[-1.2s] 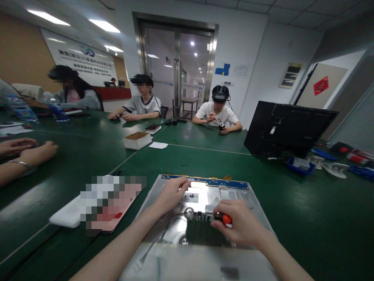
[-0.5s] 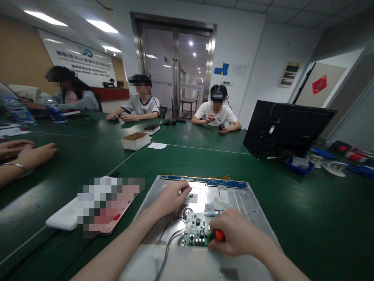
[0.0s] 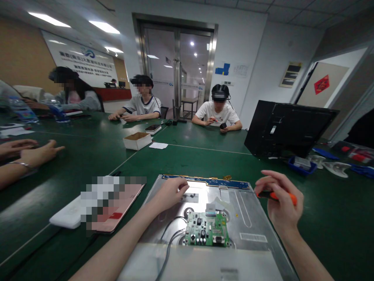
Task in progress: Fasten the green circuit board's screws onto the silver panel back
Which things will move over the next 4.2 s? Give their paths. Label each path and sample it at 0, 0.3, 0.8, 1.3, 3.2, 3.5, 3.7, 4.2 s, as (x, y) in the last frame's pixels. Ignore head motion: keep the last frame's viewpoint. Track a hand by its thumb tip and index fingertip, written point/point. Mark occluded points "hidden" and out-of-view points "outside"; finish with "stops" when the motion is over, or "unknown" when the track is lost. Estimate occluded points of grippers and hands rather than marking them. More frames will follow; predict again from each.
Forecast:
orange and black screwdriver: (273, 195) (240, 194) (240, 187) (228, 189) (226, 191) (226, 190) (226, 190) (226, 183)
left hand: (187, 186)/(187, 191) (192, 192)/(192, 191) (196, 191)/(199, 190) (188, 197)/(196, 191) (198, 209)/(197, 208) (197, 211)/(197, 210) (196, 211)/(197, 209) (193, 211)/(195, 211)
right hand: (271, 183)/(262, 172) (247, 179)/(238, 187) (246, 174)/(239, 183) (237, 170)/(226, 185) (239, 172)/(226, 186) (238, 172)/(224, 186) (237, 172)/(225, 186) (224, 184)/(224, 182)

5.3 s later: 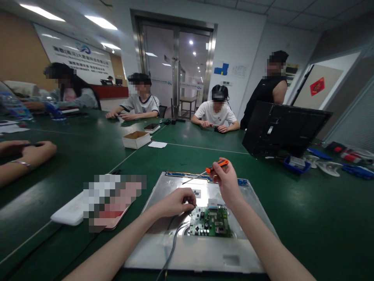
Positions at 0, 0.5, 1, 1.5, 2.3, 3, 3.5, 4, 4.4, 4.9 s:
orange and black screwdriver: (212, 169) (203, 175) (200, 180) (201, 180) (200, 180) (200, 184) (200, 183) (200, 185) stops
right hand: (213, 163)/(219, 160) (201, 181)/(200, 174) (198, 188)/(195, 182) (198, 188)/(195, 178) (197, 189)/(195, 180) (198, 191)/(198, 186) (195, 190)/(199, 183) (195, 192)/(198, 184) (200, 189)/(196, 184) (201, 192)/(194, 184)

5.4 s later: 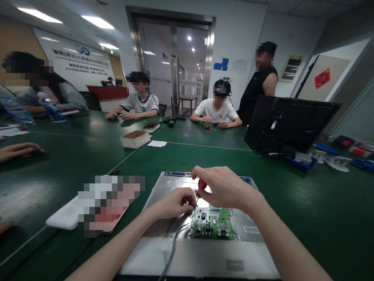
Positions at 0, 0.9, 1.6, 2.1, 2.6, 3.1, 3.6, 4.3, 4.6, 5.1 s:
right hand: (201, 190)/(194, 182) (193, 192)/(196, 185) (199, 187)/(199, 184) (199, 187)/(198, 183) (198, 188)/(198, 184) (197, 188)/(200, 185) (199, 188)/(199, 185) stops

